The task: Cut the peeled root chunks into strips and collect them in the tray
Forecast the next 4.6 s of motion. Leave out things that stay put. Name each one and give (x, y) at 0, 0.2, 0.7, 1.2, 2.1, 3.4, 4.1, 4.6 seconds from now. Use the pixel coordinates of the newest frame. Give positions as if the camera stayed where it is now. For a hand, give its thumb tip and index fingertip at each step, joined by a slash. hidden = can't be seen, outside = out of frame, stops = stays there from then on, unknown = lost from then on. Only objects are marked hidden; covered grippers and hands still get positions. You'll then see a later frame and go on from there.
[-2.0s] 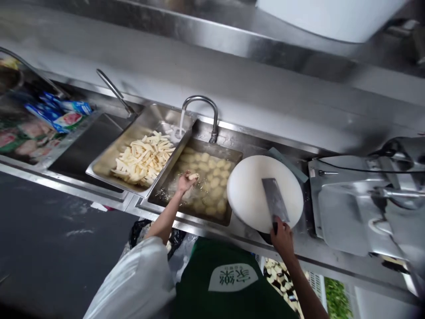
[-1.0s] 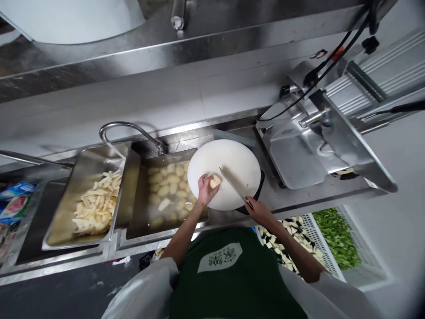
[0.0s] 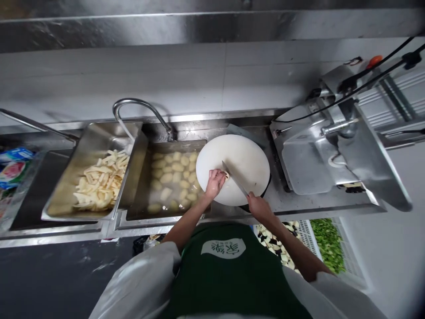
steel cleaver: (235, 180) (235, 183) (228, 176) (229, 174) (220, 169) (221, 169) (214, 168) (214, 168)
left hand: (226, 177)/(228, 176) (225, 177)/(228, 175) (225, 177)/(228, 175) (223, 179)/(225, 176) (222, 180)/(224, 178) (220, 178)/(223, 176) (219, 181)/(222, 179) (218, 182)/(220, 181)
right hand: (248, 198)/(250, 200) (252, 204)/(253, 207) (242, 193)/(244, 196) (243, 194)/(245, 196) (234, 188)/(235, 189) (235, 187)/(237, 188) (228, 184)/(231, 186) (227, 184)/(229, 187)

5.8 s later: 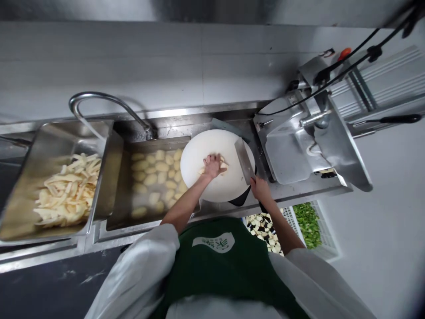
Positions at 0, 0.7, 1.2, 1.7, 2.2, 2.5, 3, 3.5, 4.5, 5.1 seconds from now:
steel cleaver: (244, 161) (210, 181) (214, 181) (217, 180) (221, 179) (221, 180) (222, 181) (210, 174) (205, 175) (252, 168)
peeled lotus root chunk: (217, 165) (212, 176) (208, 185) (208, 187) (210, 178) (210, 179) (209, 178) (207, 177) (205, 180) (219, 166)
right hand: (251, 179)/(252, 181) (224, 193)/(220, 195) unknown

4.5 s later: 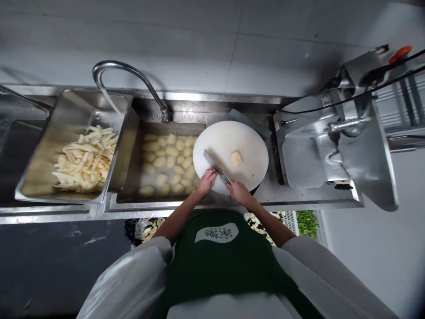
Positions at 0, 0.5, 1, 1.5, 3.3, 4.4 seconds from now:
steel cleaver: (216, 166) (266, 166) (249, 160) (232, 158) (234, 165) (236, 167)
peeled lotus root chunk: (215, 171) (231, 159) (234, 156) (229, 158) hidden hidden
larger peeled lotus root chunk: hidden hidden hidden hidden (157, 171) (215, 164)
left hand: (216, 176)/(220, 174) (225, 169)/(232, 160) (232, 172)/(238, 151) (238, 168)/(229, 151) (151, 165)/(159, 165) (212, 165)/(212, 154)
right hand: (229, 185)/(230, 187) (267, 182)/(273, 188) (249, 177)/(253, 182) (229, 177)/(234, 182) (234, 184)/(240, 191) (242, 187)/(242, 188)

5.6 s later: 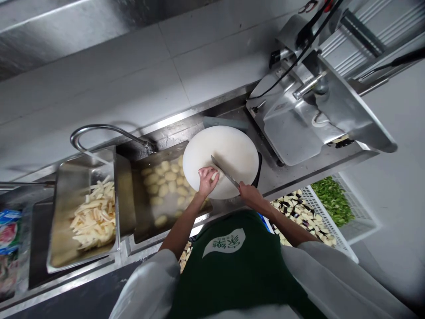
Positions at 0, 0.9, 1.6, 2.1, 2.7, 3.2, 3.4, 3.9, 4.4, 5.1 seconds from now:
steel cleaver: (224, 170) (212, 162) (219, 171) (209, 163) (213, 171) (209, 168) (206, 166) (203, 164) (202, 162) (213, 166)
larger peeled lotus root chunk: (213, 175) (213, 173) (216, 172) (215, 170) (215, 171) (216, 170) (215, 169) (215, 169) (215, 169) (221, 167)
left hand: (219, 175)/(218, 173) (219, 174)/(220, 173) (216, 175)/(217, 175) (213, 177)/(215, 176) (214, 178)/(216, 177) (213, 177)/(216, 176) (212, 177)/(214, 176) (210, 177)/(212, 174) (209, 178)/(212, 172) (214, 176)/(213, 174)
right hand: (238, 188)/(240, 188) (231, 179)/(232, 180) (238, 188)/(242, 190) (224, 180)/(227, 181) (232, 188)/(234, 190) (226, 186)/(228, 187) (225, 186)/(225, 184) (222, 183)/(219, 179) (221, 178)/(218, 176) (225, 185)/(226, 185)

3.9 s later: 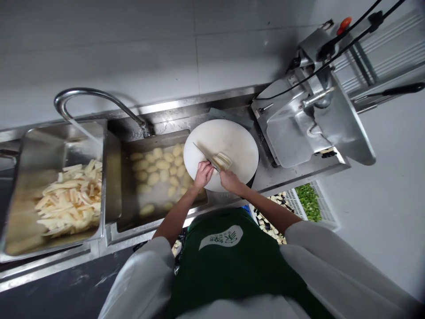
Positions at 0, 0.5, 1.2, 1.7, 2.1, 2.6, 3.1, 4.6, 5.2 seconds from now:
steel cleaver: (207, 156) (206, 155) (216, 160) (215, 166) (216, 165) (209, 159) (208, 159) (201, 160) (213, 153)
left hand: (212, 170)/(214, 168) (212, 171)/(216, 165) (217, 169)/(215, 167) (214, 171)/(214, 169) (214, 171)/(215, 169) (214, 171)/(214, 169) (205, 177)/(206, 175) (205, 181)/(207, 180) (213, 172)/(214, 171)
right hand: (224, 177)/(220, 173) (223, 172)/(220, 170) (226, 180)/(226, 180) (231, 187)/(231, 188) (232, 187)/(232, 189) (224, 179)/(224, 181) (220, 178)/(221, 180) (216, 180)/(218, 180) (223, 175)/(224, 175)

